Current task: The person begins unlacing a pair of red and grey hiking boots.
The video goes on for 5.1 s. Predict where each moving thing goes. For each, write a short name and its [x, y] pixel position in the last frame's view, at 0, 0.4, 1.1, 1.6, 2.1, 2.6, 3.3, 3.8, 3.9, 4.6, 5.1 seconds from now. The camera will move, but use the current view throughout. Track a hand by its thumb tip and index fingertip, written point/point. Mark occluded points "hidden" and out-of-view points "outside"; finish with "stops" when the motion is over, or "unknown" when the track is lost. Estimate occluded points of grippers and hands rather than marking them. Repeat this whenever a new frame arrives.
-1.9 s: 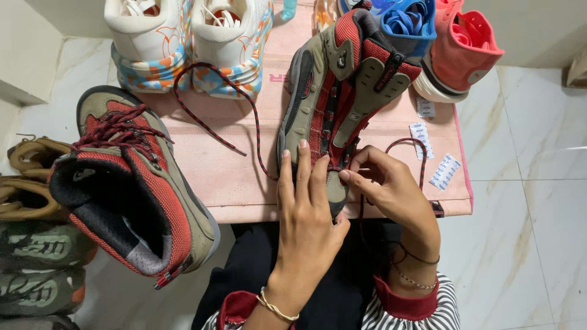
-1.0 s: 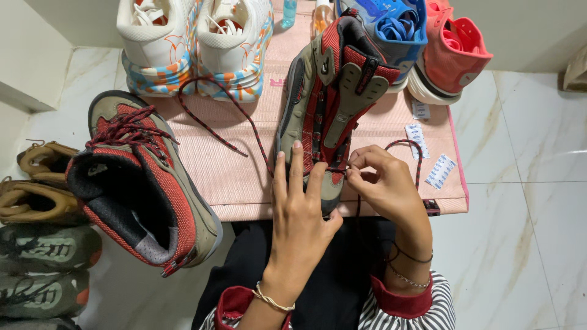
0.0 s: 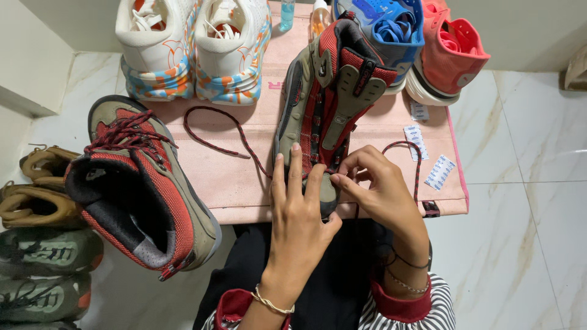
right hand: [334, 177]/[341, 176] [345, 173]/[353, 177] [337, 179]/[346, 174] [338, 175]/[344, 177] [332, 178]/[340, 177] [342, 176]/[349, 174] [337, 177]/[344, 173] [350, 175]/[354, 179] [342, 174]/[350, 177] [341, 173]/[348, 174] [335, 175]/[338, 175]

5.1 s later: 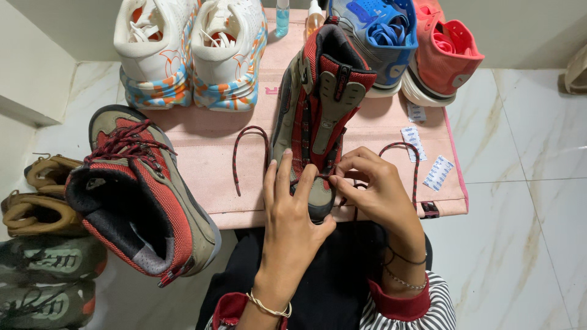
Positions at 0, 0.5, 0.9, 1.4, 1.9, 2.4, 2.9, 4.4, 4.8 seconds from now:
right hand: [332, 178]/[335, 178] [327, 182]/[337, 176] [345, 174]/[348, 181] [335, 177]/[340, 183] [326, 180]/[338, 182] [338, 177]/[346, 184] [347, 179]/[351, 187] [342, 179]/[349, 187] [332, 179]/[341, 184]

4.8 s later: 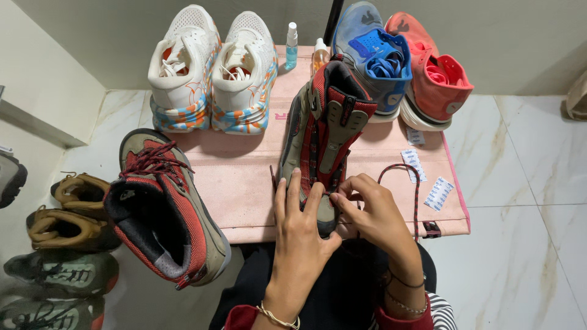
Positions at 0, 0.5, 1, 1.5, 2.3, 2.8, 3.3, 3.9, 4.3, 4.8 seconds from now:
right hand: [335, 197]/[344, 201] [331, 197]/[342, 196] [348, 199]/[350, 206] [338, 195]/[343, 202] [348, 204]/[353, 211] [338, 197]/[345, 207] [333, 197]/[343, 202] [330, 199]/[343, 201] [349, 202]/[356, 208] [337, 195]/[345, 205]

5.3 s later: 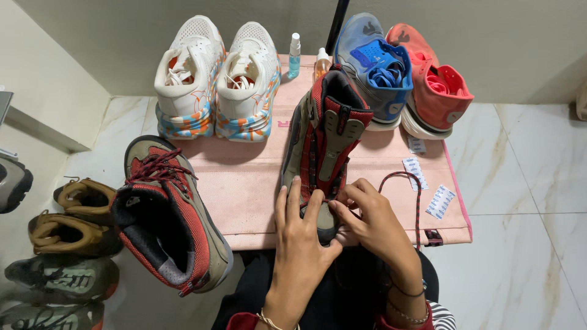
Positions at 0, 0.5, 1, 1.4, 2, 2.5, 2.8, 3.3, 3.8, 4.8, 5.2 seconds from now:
red and black shoelace: [352, 207] [355, 209] [353, 212] [354, 214] [356, 215] [356, 214] [357, 222] [359, 216] [357, 216] [364, 180] [366, 165]
left hand: [335, 241]/[322, 191] [337, 242]/[321, 193] [338, 242]/[322, 192] [337, 242]/[321, 193] [335, 241]/[321, 193] [334, 240]/[320, 192] [333, 240]/[317, 193] [345, 221]/[330, 189] [338, 193]/[346, 216] [360, 198]/[366, 212] [313, 170]/[284, 167]
right hand: [333, 203]/[340, 209] [337, 203]/[348, 205] [341, 203]/[349, 213] [342, 205]/[349, 215] [340, 206]/[353, 217] [332, 205]/[335, 209] [349, 207]/[359, 219] [361, 187]/[358, 189] [396, 124]/[388, 129] [409, 124]/[381, 108] [508, 123]/[514, 105]

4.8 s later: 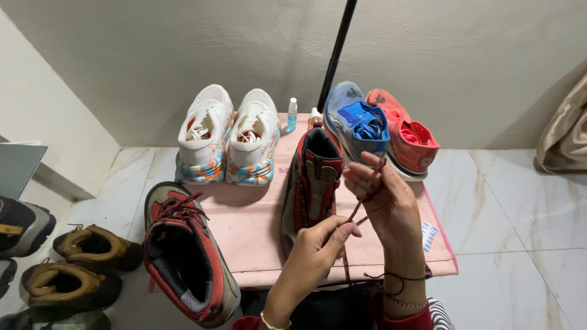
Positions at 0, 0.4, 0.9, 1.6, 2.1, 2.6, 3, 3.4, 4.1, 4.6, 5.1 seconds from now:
red and black shoelace: [354, 213] [355, 199] [365, 235] [353, 205] [321, 191] [344, 186] [367, 183] [365, 175] [363, 205] [347, 200] [320, 194]
left hand: [352, 227]/[358, 239] [314, 204]/[291, 202] [259, 197]/[273, 155] [321, 195]/[326, 213] [303, 199]/[322, 196] [284, 193]/[290, 208] [284, 195]/[289, 189] [239, 177]/[239, 170] [260, 181]/[252, 164] [349, 215]/[356, 230] [292, 182]/[312, 185]
right hand: [386, 168]/[364, 156] [457, 166]/[457, 153] [524, 190]/[534, 186] [408, 144]/[390, 134] [321, 194]/[303, 189] [429, 155]/[420, 127] [494, 163]/[502, 134] [514, 175]/[534, 139] [497, 164]/[512, 136] [384, 164]/[363, 144] [332, 203]/[323, 224]

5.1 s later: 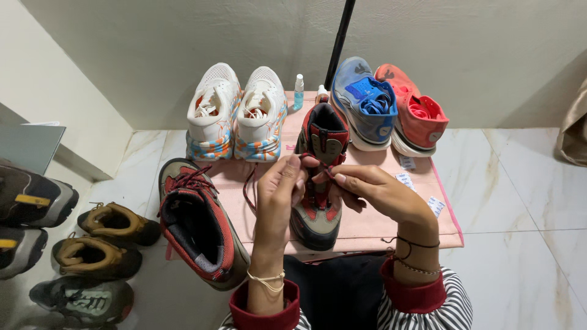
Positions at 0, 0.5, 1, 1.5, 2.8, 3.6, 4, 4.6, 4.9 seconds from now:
red and black shoelace: [323, 168] [353, 154] [335, 190] [340, 162] [353, 150] [338, 200] [347, 158] [385, 175] [331, 196]
left hand: [295, 155]/[316, 159] [341, 185]/[347, 202] [300, 165]/[314, 178] [338, 185]/[348, 182] [338, 192]/[349, 196] [306, 166]/[321, 172] [340, 185]/[349, 187] [316, 169]/[321, 178] [317, 170]/[317, 181]
right hand: [335, 176]/[327, 197] [368, 131]/[346, 111] [353, 175]/[318, 198] [368, 136]/[323, 135] [405, 127]/[337, 122] [351, 184]/[322, 217] [388, 136]/[327, 137] [428, 149]/[388, 178] [333, 187]/[327, 219]

